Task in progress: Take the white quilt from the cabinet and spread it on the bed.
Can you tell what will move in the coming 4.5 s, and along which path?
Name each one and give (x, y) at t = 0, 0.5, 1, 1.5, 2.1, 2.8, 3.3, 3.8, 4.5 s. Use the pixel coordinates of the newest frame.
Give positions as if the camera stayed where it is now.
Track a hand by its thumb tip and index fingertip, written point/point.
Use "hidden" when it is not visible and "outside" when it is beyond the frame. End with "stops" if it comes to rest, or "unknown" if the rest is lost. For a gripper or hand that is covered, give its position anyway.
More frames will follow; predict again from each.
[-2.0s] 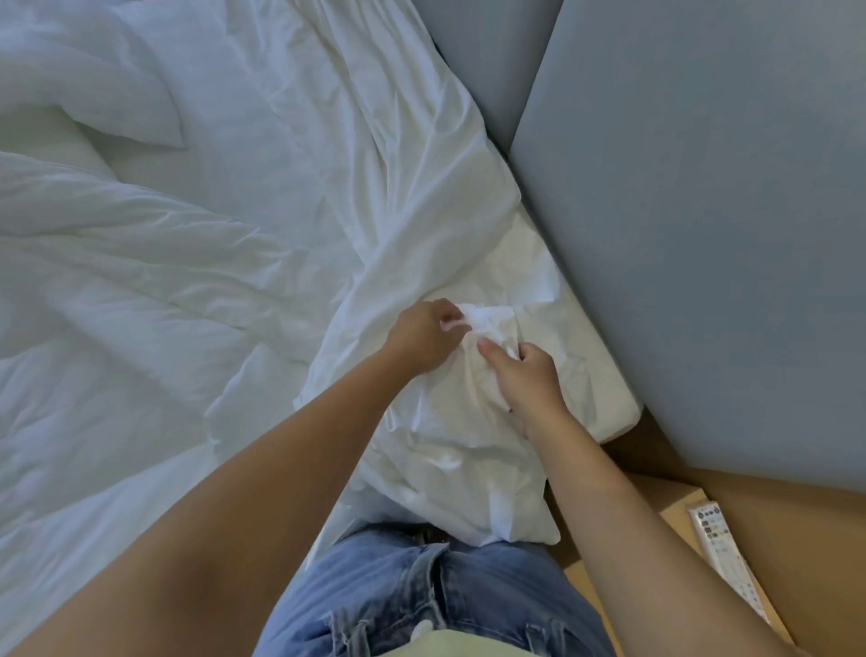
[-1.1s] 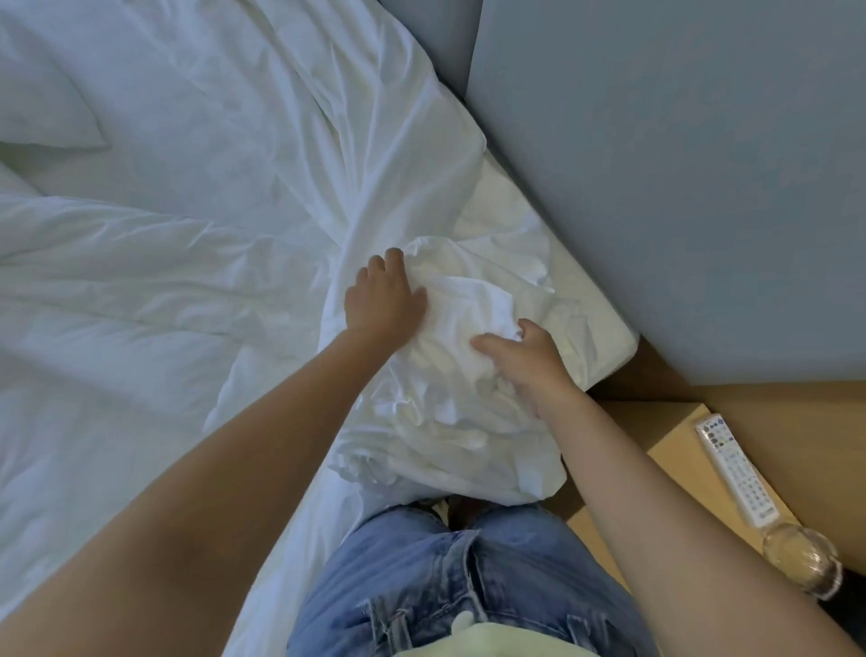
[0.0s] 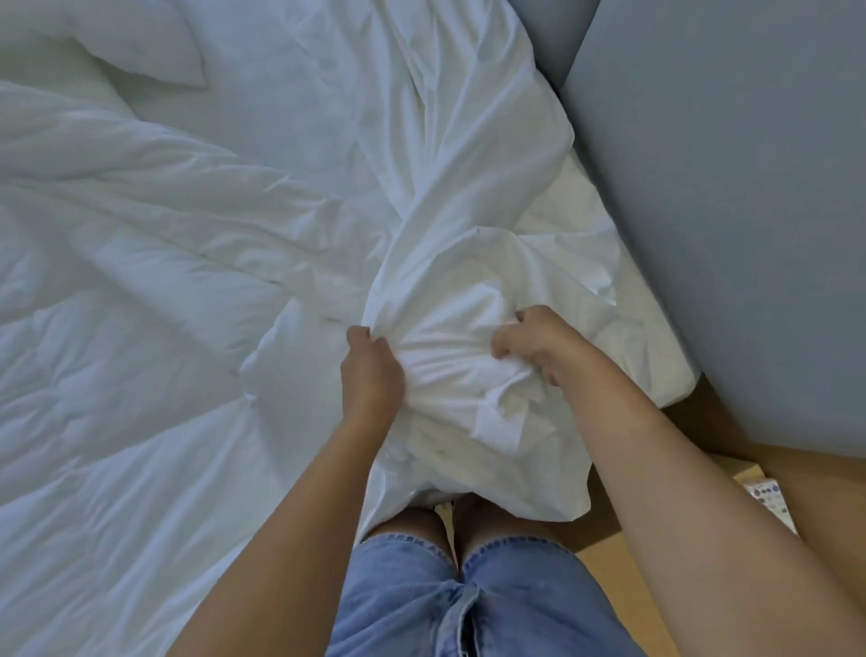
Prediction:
white duvet cover: (453, 230) (463, 235) (488, 229) (746, 214) (747, 294) (637, 341) (615, 413) (528, 431) (508, 421)
white quilt: (149, 366) (149, 366) (149, 366) (540, 276) (472, 301) (349, 338) (341, 405) (235, 435) (204, 429)
left hand: (373, 337)/(370, 339) (461, 360)/(434, 350) (489, 332)/(416, 331) (719, 303)/(701, 308) (656, 375)/(649, 377) (524, 443)/(511, 453) (510, 451)/(516, 463) (419, 482)/(343, 462) (367, 493)/(333, 482)
right hand: (491, 348)/(492, 335) (466, 321)/(481, 327) (565, 308)/(554, 318) outside/(846, 249) (732, 362)/(727, 392) (702, 433)/(658, 436) (698, 406)/(693, 412) (656, 422)/(635, 429) (654, 425)/(629, 435)

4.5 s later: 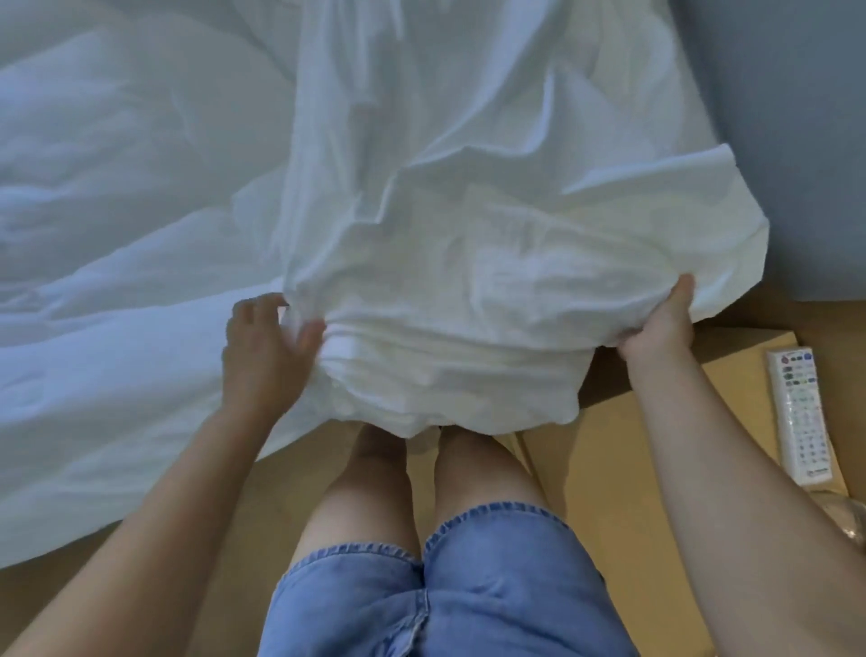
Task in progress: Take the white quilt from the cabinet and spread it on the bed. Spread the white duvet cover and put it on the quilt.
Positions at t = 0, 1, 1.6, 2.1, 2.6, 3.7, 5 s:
white duvet cover: (487, 203) (469, 227) (391, 256) (551, 121) stops
white quilt: (142, 257) (94, 369) outside stops
left hand: (322, 323)/(285, 313) (373, 359)/(365, 343) (284, 552)/(265, 527) outside outside outside outside
right hand: (679, 262)/(644, 282) (459, 296)/(464, 306) (369, 457)/(381, 451) outside outside outside outside

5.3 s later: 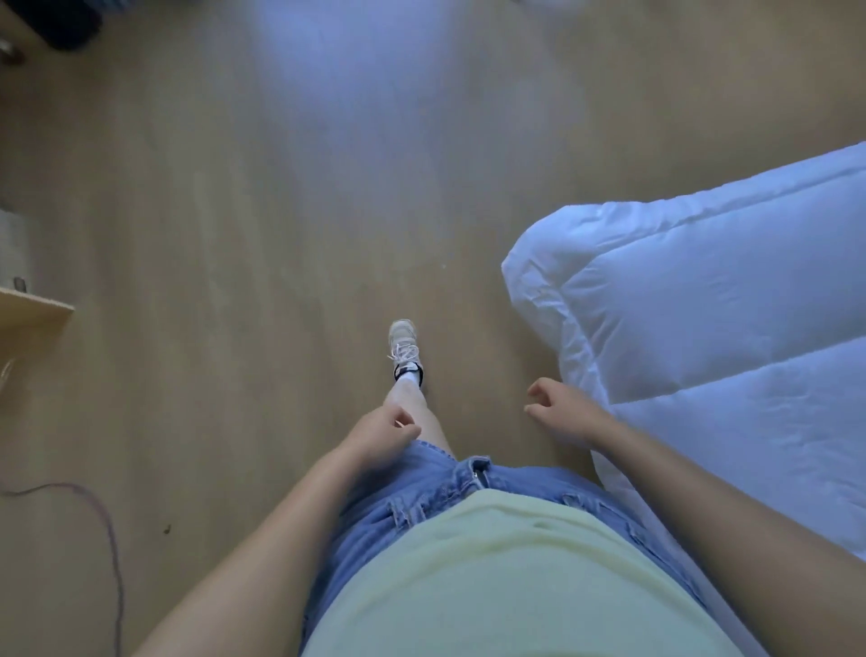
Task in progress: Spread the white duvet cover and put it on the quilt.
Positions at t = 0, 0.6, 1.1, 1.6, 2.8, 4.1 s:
left hand: (415, 427)/(416, 429) (460, 96)/(454, 106) outside outside outside outside
right hand: (528, 402)/(530, 389) (571, 131)/(567, 138) outside/(743, 6) outside outside outside

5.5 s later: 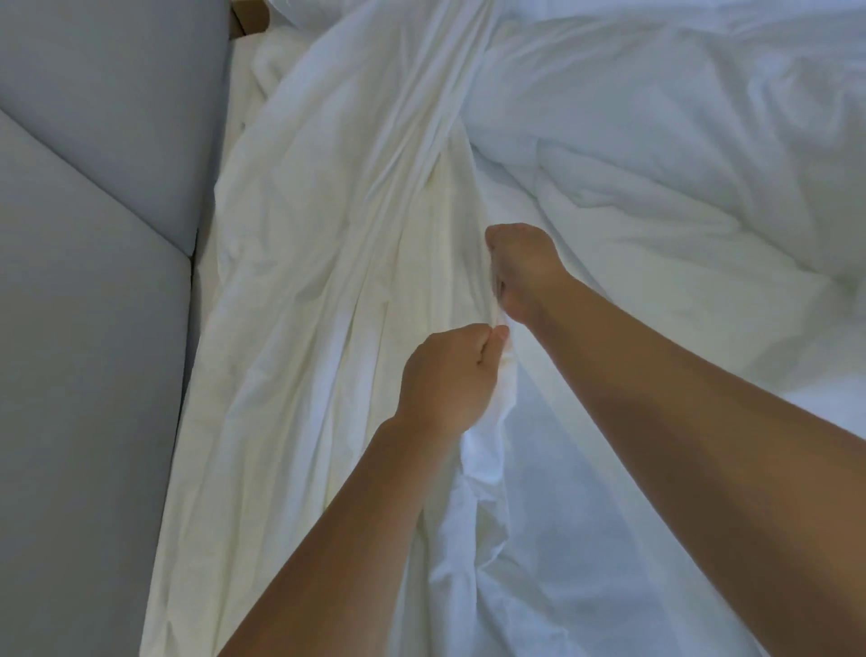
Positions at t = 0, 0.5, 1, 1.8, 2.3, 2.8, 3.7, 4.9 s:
white duvet cover: (352, 298) (359, 283) (366, 370) outside hidden outside (777, 558) (680, 587)
left hand: (496, 316)/(471, 364) (495, 283)/(497, 326) (484, 323)/(504, 353) (554, 531)/(607, 622) outside (654, 553)/(709, 598) (586, 493)/(536, 492) (641, 538)/(688, 583)
right hand: (487, 250)/(485, 257) (528, 429)/(519, 422) (504, 448)/(460, 406) (510, 469)/(528, 471) (670, 578)/(699, 602) (698, 598)/(613, 579) (661, 475)/(591, 510) (565, 509)/(546, 535)

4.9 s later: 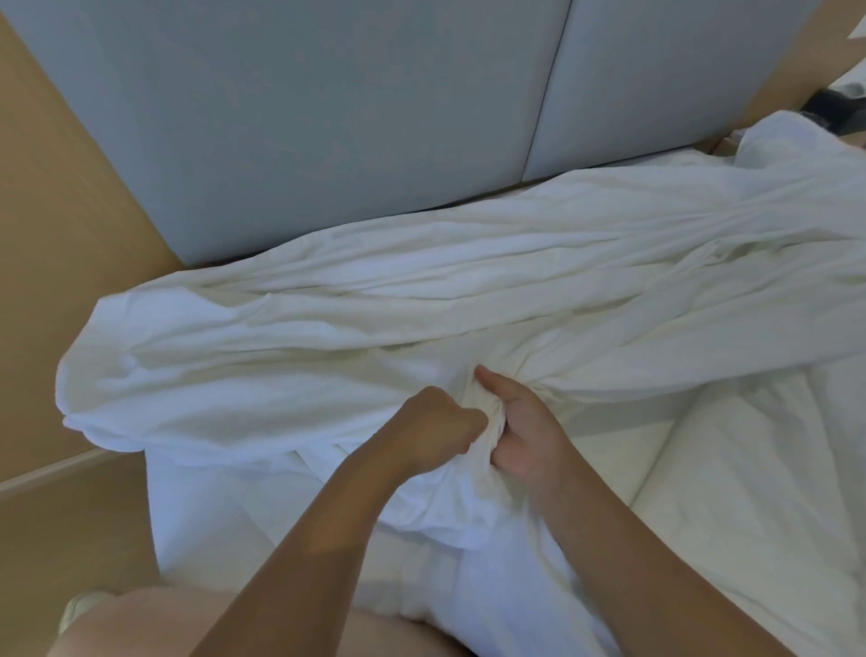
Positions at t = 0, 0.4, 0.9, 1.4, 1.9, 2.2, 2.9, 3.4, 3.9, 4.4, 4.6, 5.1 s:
white duvet cover: (474, 312) (479, 301) (469, 306) (473, 315) (461, 321) (460, 320) (456, 328) (453, 340) (452, 336) (461, 336) (455, 337) (446, 339)
left hand: (470, 425)/(456, 437) (512, 373)/(477, 425) (534, 433)/(504, 460) (488, 385)/(470, 439) (520, 437)/(489, 471) (458, 343)/(415, 377) (460, 344)/(448, 392) (474, 390)/(450, 415) (424, 330)/(403, 368) (449, 374)/(438, 400) (485, 399)/(473, 436) (459, 369)/(430, 423)
right hand: (468, 370)/(444, 377) (509, 368)/(452, 395) (493, 353)/(473, 361) (484, 389)/(459, 387) (479, 399)/(464, 414) (498, 401)/(448, 392) (503, 348)/(448, 357) (467, 401)/(452, 418) (481, 392)/(432, 396) (448, 414)/(424, 417) (482, 390)/(436, 394) (459, 403)/(426, 393)

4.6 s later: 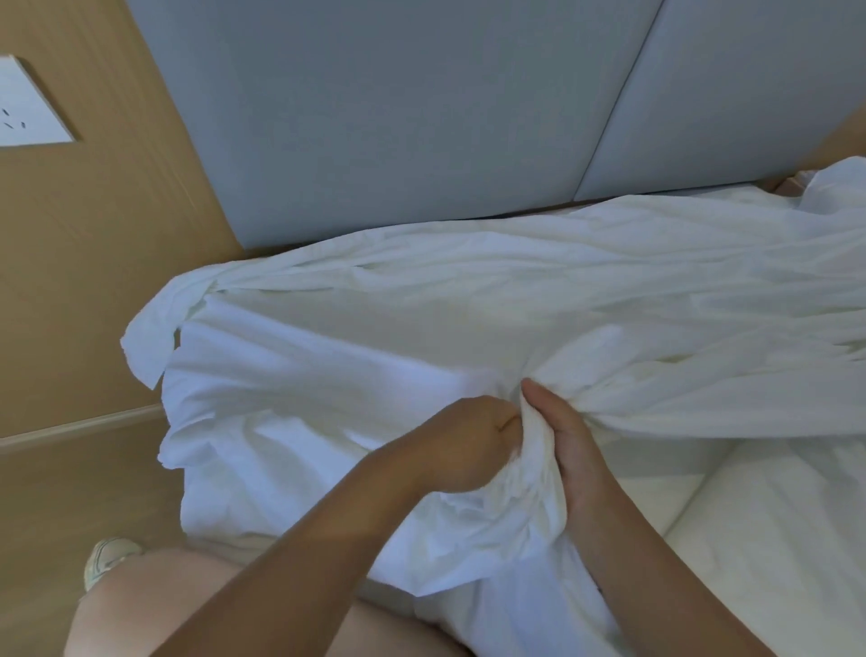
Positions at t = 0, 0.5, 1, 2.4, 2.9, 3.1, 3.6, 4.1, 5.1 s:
white duvet cover: (507, 345) (493, 347) (505, 336) (492, 357) (488, 352) (494, 346) (485, 343) (507, 331) (511, 334)
left hand: (529, 411)/(513, 446) (502, 378)/(463, 429) (570, 324)/(536, 348) (443, 397)/(418, 418) (468, 321)/(478, 338) (587, 325)/(573, 345) (474, 340)/(444, 376) (538, 308)/(512, 322) (510, 309)/(517, 318)
right hand: (536, 401)/(481, 399) (506, 411)/(466, 398) (499, 429)/(472, 395) (488, 438)/(453, 417) (491, 410)/(454, 399) (506, 411)/(466, 395) (490, 345)/(442, 355) (473, 364)/(448, 363) (465, 372)/(441, 369)

